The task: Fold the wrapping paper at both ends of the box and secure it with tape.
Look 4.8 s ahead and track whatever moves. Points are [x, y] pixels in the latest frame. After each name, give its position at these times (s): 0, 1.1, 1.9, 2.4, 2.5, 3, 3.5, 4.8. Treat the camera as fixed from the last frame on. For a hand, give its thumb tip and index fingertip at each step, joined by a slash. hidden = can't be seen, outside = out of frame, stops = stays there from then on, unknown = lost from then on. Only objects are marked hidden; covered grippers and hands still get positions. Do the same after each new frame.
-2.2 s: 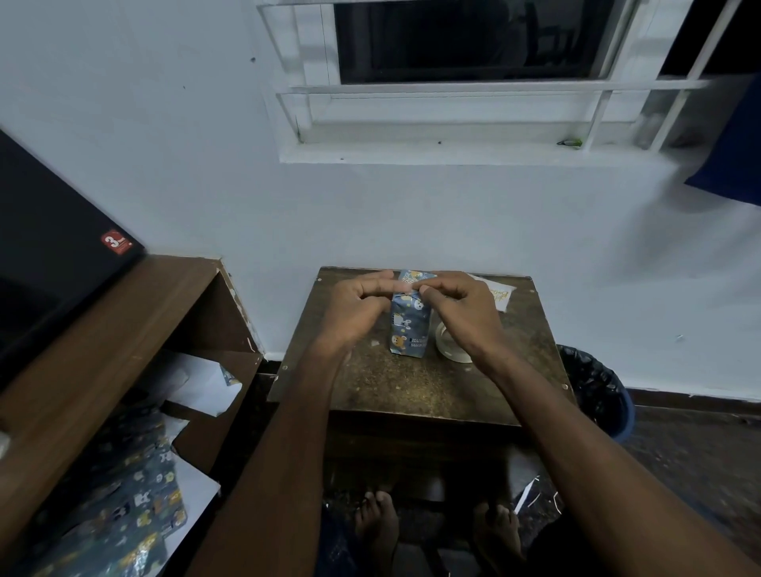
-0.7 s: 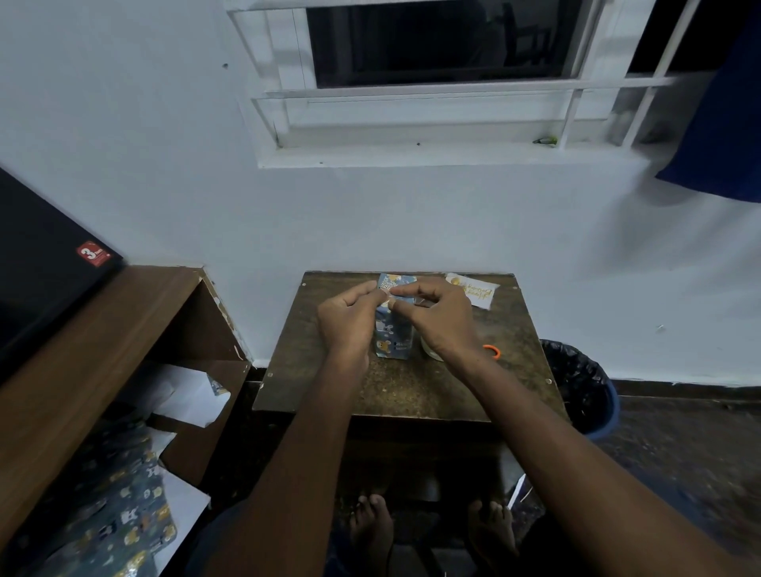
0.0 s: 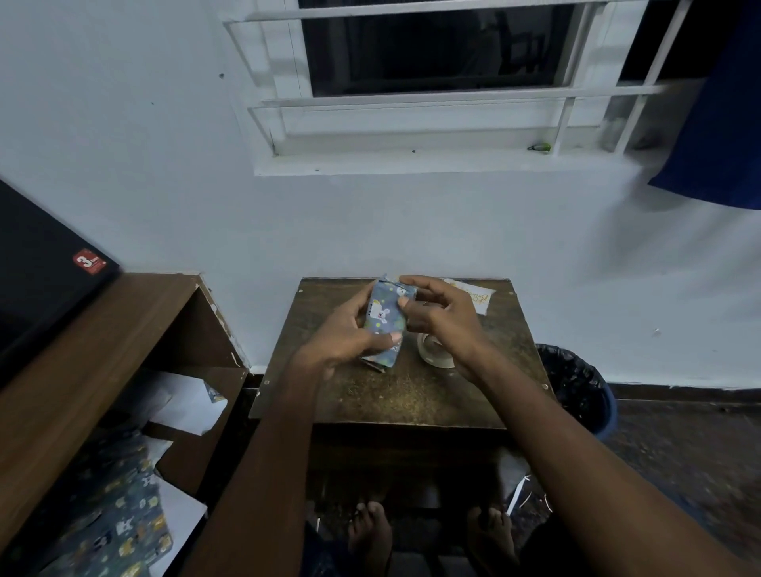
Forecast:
box wrapped in blue patterned paper: [385, 322] [371, 325] [355, 326] stops
roll of clear tape: [436, 349] [439, 347] [440, 327] [443, 327] [442, 326] [443, 348] [437, 351] [425, 339]
orange-handled scissors: [474, 360] [474, 360] [474, 360] [474, 360] [474, 360] [474, 360] [474, 360] [459, 319]
left hand: [400, 339]/[391, 292] [400, 366]/[375, 300] [438, 334]/[435, 316] [436, 314]/[436, 312] [433, 311]/[436, 311] [422, 290]/[427, 297] [437, 316]/[432, 299] [406, 312]/[423, 293]
right hand: [403, 302]/[404, 283] [443, 347]/[428, 343] [452, 331]/[452, 331] [445, 328]/[442, 321] [445, 329]/[440, 321] [436, 325]/[439, 334] [435, 330]/[425, 327] [473, 338]/[461, 322]

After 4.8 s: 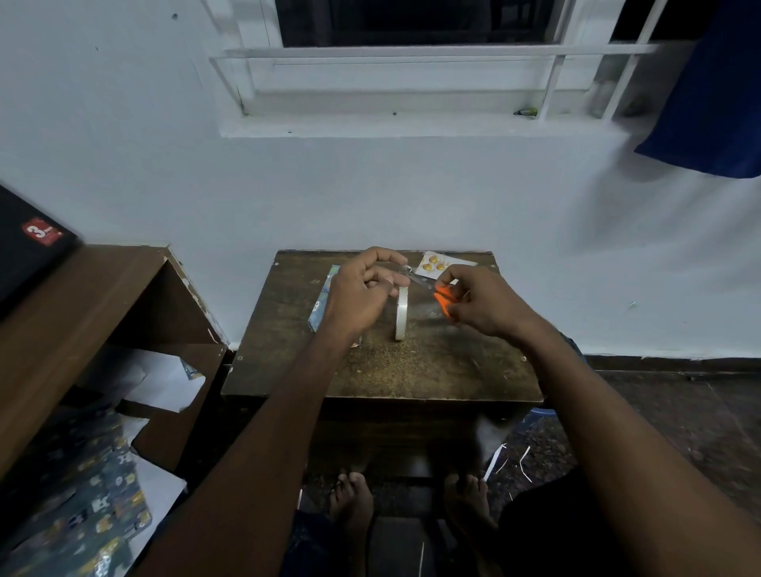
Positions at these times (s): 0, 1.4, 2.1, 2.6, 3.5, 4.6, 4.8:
box wrapped in blue patterned paper: [326, 300] [326, 300] [326, 300] [326, 300] [349, 304] [362, 288] [361, 287]
roll of clear tape: [402, 312] [404, 313] [408, 321] [408, 315] [415, 326] [402, 330] [402, 330]
orange-handled scissors: [436, 290] [434, 282] [430, 328] stops
left hand: [384, 284]/[401, 265] [395, 289]/[404, 249] [413, 297]/[406, 250] [409, 279]/[381, 237] [354, 291]/[302, 246] [374, 290]/[330, 218] [374, 288]/[331, 219]
right hand: [453, 311]/[441, 294] [447, 302]/[433, 278] [428, 320]/[426, 281] [417, 298]/[413, 294] [393, 329]/[409, 316] [383, 267]/[380, 260] [375, 276]/[373, 247]

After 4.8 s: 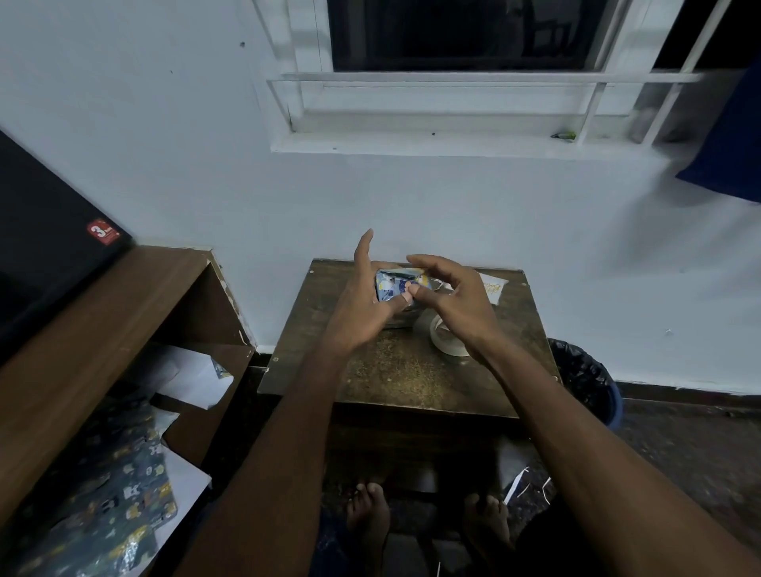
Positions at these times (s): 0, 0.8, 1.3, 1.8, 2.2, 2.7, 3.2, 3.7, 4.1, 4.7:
box wrapped in blue patterned paper: [401, 297] [401, 294] [394, 296] [389, 291] [390, 288] [391, 288] [390, 287] [388, 288] [389, 288] [393, 284]
left hand: [409, 299]/[372, 231] [406, 287]/[369, 230] [388, 291]/[352, 241] [385, 286]/[341, 244] [384, 282]/[357, 231] [393, 288]/[394, 262] [390, 301]/[387, 273] [391, 301]/[392, 271] [388, 300]/[392, 271] [392, 272]/[393, 267]
right hand: [412, 288]/[411, 260] [411, 283]/[410, 284] [405, 289]/[401, 269] [402, 305]/[396, 277] [415, 299]/[399, 282] [417, 297]/[399, 285] [415, 298]/[401, 288] [416, 295]/[403, 281] [420, 295]/[391, 278] [424, 297]/[394, 282]

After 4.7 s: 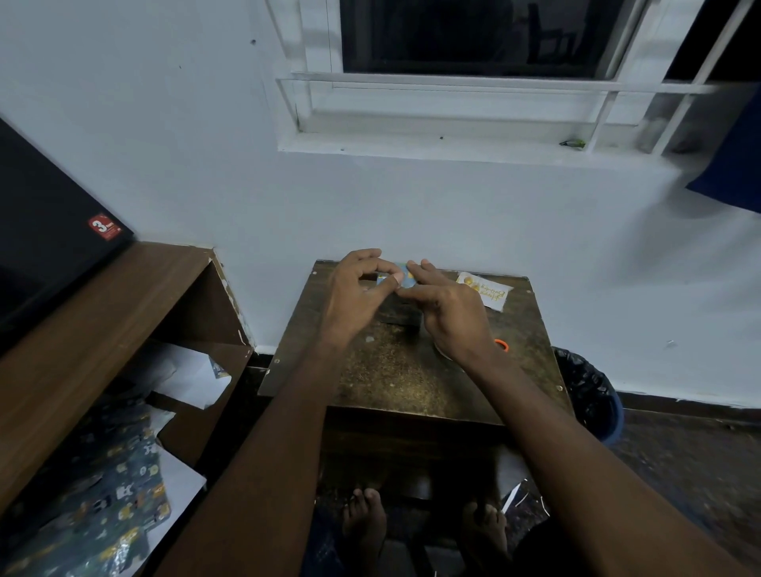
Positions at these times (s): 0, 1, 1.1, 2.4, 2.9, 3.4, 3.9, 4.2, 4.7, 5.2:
box wrapped in blue patterned paper: [401, 289] [408, 290] [407, 288] [413, 275] stops
roll of clear tape: [446, 348] [446, 348] [446, 348] [460, 339] [475, 325] [465, 330] [458, 343] [461, 343] [446, 341] [448, 341]
orange-handled scissors: [499, 345] [499, 345] [499, 345] [499, 345] [499, 345] [499, 345] [499, 345] [499, 345] [487, 350] [489, 330]
left hand: [398, 276]/[399, 271] [382, 265]/[400, 258] [384, 268]/[395, 252] [452, 310]/[462, 304] [450, 321]/[461, 314] [457, 315]/[457, 311] [444, 289]/[449, 285] [450, 310]/[454, 293] [431, 300]/[451, 292] [426, 296]/[452, 291]
right hand: [430, 303]/[399, 286] [413, 303]/[431, 265] [416, 301]/[431, 262] [469, 364]/[464, 353] [489, 334]/[476, 328] [469, 332]/[469, 326] [459, 324]/[463, 335] [462, 324]/[457, 329] [486, 346]/[480, 338] [487, 339]/[485, 330]

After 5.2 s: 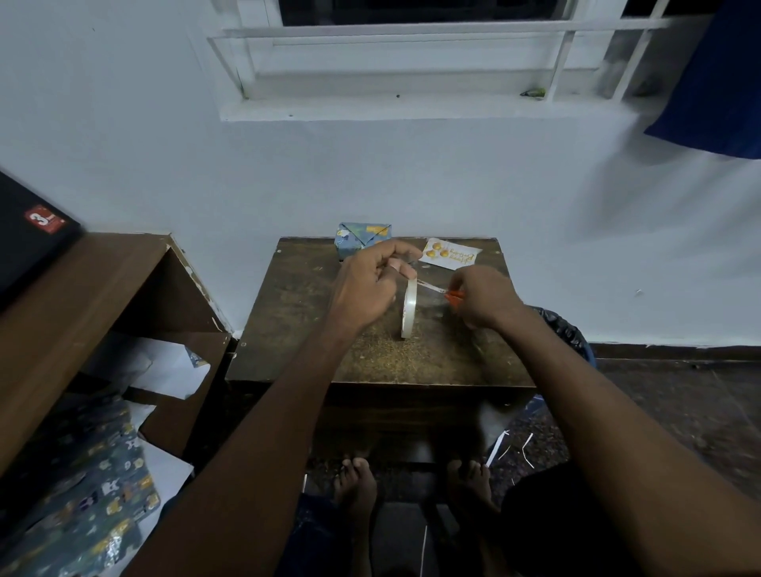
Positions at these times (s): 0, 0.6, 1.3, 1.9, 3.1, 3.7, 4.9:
roll of clear tape: [409, 307] [410, 306] [410, 306] [406, 308] [422, 292] [414, 305] [404, 310]
orange-handled scissors: [447, 293] [442, 280] [440, 274] [450, 291] [453, 308] stops
left hand: [389, 264]/[414, 256] [388, 260]/[415, 253] [388, 261]/[417, 254] [408, 273]/[385, 220] [416, 261]/[377, 216] [390, 257]/[365, 190] [362, 264]/[366, 225]
right hand: [455, 303]/[453, 294] [457, 307]/[443, 280] [455, 294]/[438, 271] [460, 303]/[454, 292] [422, 286]/[422, 273] [423, 329]/[426, 317] [367, 272]/[374, 240]

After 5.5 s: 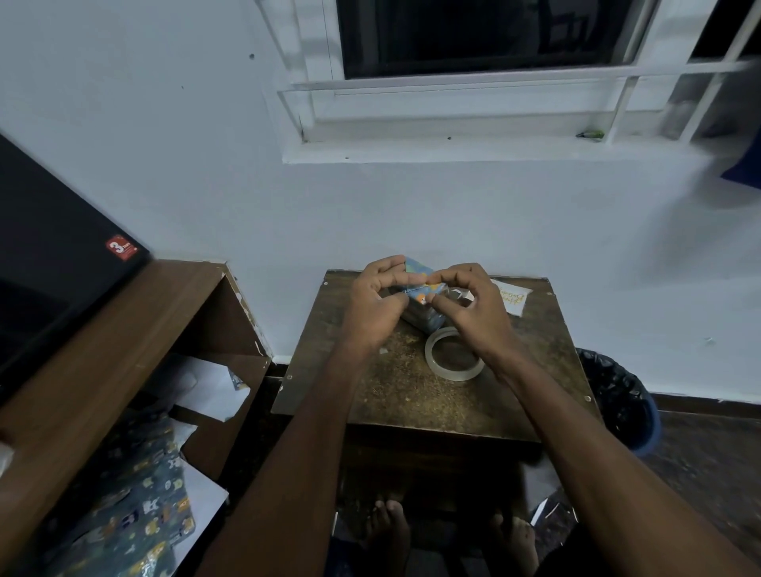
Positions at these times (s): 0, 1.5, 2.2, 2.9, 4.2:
left hand: [403, 298]/[424, 277] [415, 284]/[418, 270] [413, 279]/[416, 274] [417, 291]/[416, 277] [400, 274]/[403, 267]
right hand: [429, 298]/[430, 283] [422, 293]/[424, 282] [426, 294]/[421, 280] [423, 292]/[425, 282] [420, 298]/[420, 304]

